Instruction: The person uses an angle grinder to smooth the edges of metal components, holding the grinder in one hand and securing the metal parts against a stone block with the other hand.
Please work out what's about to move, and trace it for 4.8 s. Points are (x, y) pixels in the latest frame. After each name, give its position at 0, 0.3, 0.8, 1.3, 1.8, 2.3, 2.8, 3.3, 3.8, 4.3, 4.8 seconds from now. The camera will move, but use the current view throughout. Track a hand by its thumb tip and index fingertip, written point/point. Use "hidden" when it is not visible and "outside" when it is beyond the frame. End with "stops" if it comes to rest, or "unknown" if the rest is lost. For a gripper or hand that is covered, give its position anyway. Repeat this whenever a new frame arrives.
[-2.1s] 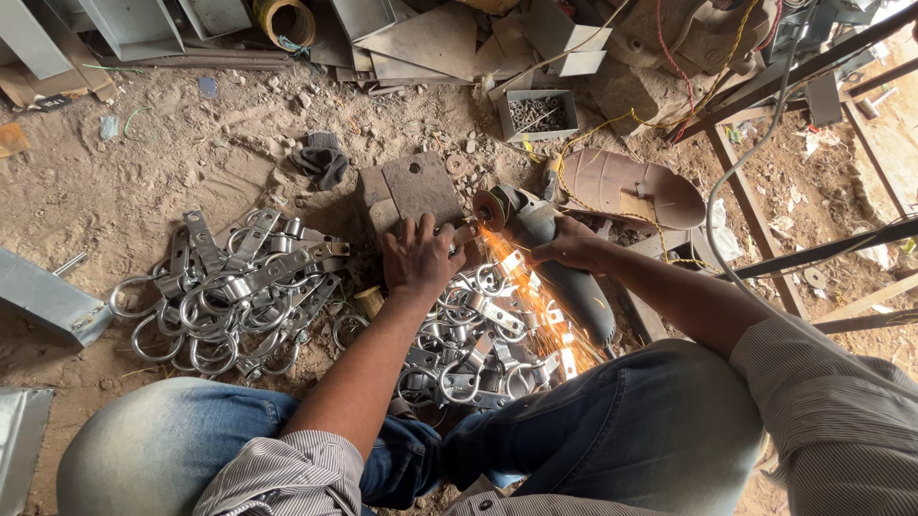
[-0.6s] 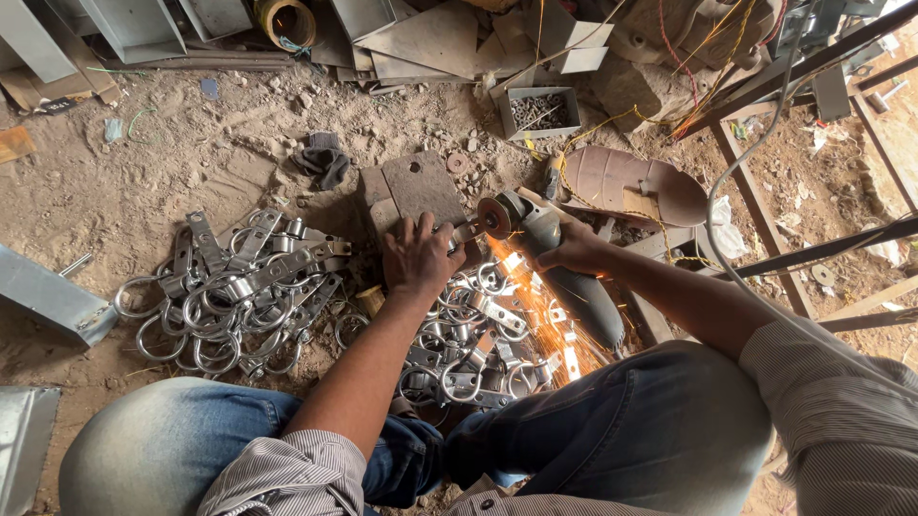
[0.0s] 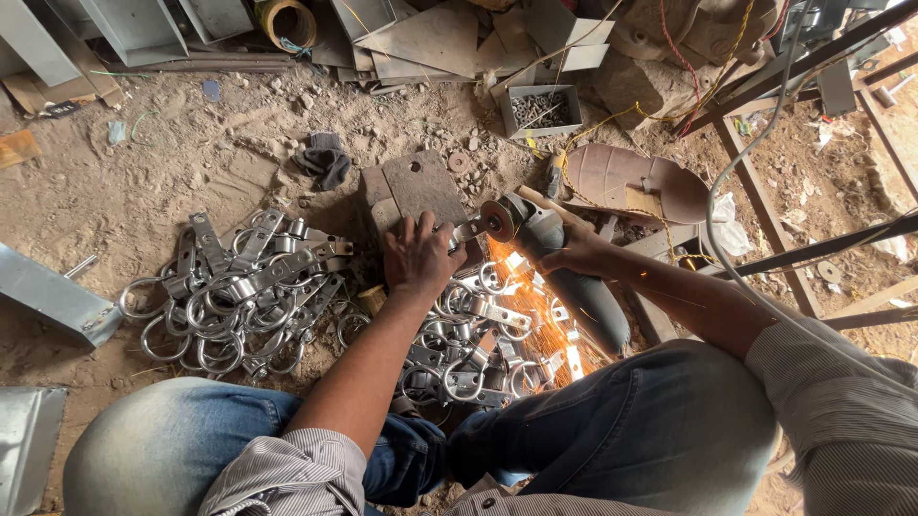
left hand: (465, 254)/(449, 232) (466, 254)/(448, 235) (466, 255)/(450, 233) (464, 255)/(447, 231) (445, 240)/(439, 246) (449, 235)/(440, 251) (450, 241)/(443, 251) (449, 248)/(443, 251) (455, 265)/(435, 235) stops
right hand: (544, 270)/(542, 234) (549, 270)/(541, 212) (538, 260)/(549, 229) (552, 277)/(551, 238) (547, 254)/(554, 227) (539, 258)/(542, 235) (541, 259)/(546, 234) (544, 257)/(555, 226) (545, 277)/(544, 247) stops

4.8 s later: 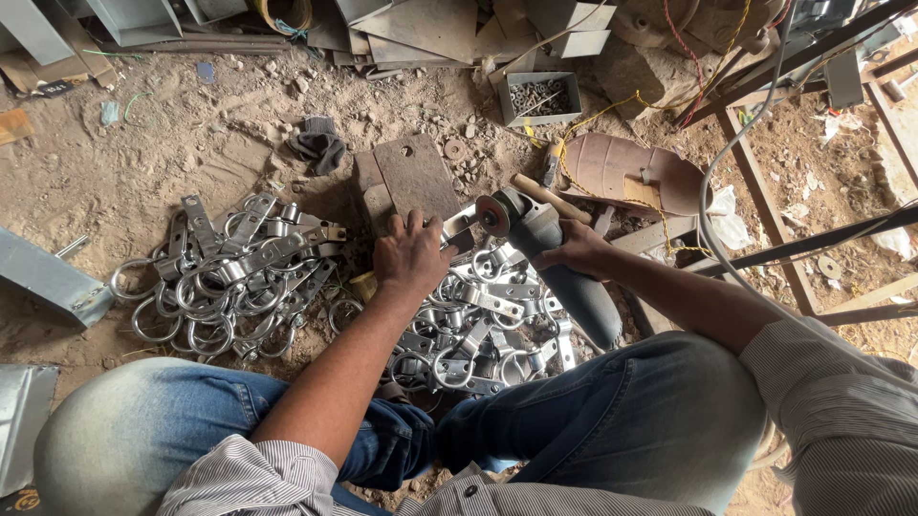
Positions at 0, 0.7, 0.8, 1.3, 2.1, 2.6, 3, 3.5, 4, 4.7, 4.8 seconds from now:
right hand: (537, 265)/(544, 234) (536, 268)/(540, 243) (536, 267)/(535, 242) (539, 265)/(542, 234) (535, 261)/(537, 225) (529, 253)/(527, 213) (532, 258)/(531, 223) (529, 250)/(530, 218) (526, 249)/(523, 221) (535, 256)/(527, 224) (537, 260)/(527, 227)

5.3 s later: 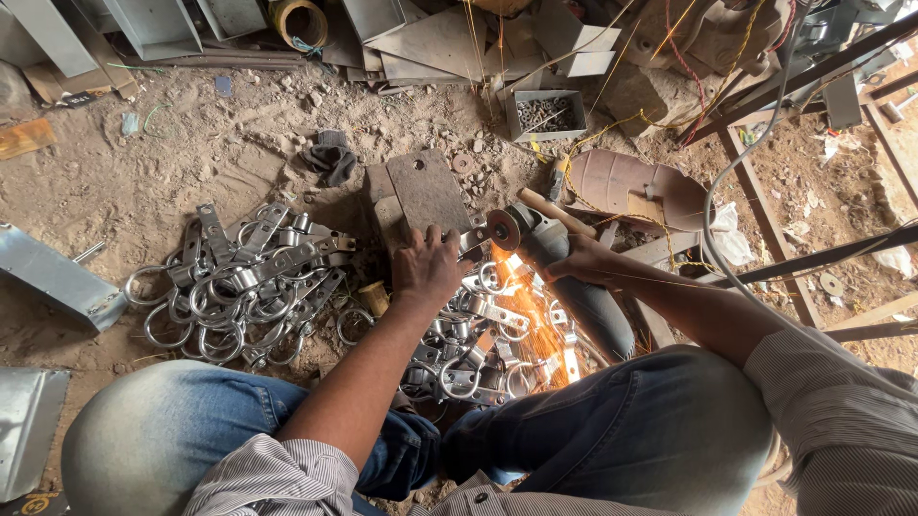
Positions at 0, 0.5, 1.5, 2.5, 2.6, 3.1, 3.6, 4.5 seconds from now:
angle grinder: (567, 274) (559, 264) (667, 253) (591, 250) (593, 254) (592, 245) (589, 248) (555, 260)
steel ring clamp with flat tabs: (470, 241) (472, 242) (364, 224) (320, 244) stops
steel ring clamp with flat tabs: hidden hidden hidden hidden hidden hidden (512, 321) (469, 214)
left hand: (470, 266)/(447, 236) (471, 267)/(450, 238) (366, 250)/(340, 231) (473, 374)/(464, 347) (470, 365)/(462, 339) (486, 312)/(497, 296) (500, 351)/(488, 319) (465, 245)/(450, 212)
right hand: (549, 277)/(551, 236) (545, 266)/(549, 235) (644, 259)/(658, 235) (577, 244)/(582, 237) (579, 245)/(582, 238) (579, 245)/(584, 234) (575, 244)/(588, 229) (541, 260)/(544, 237)

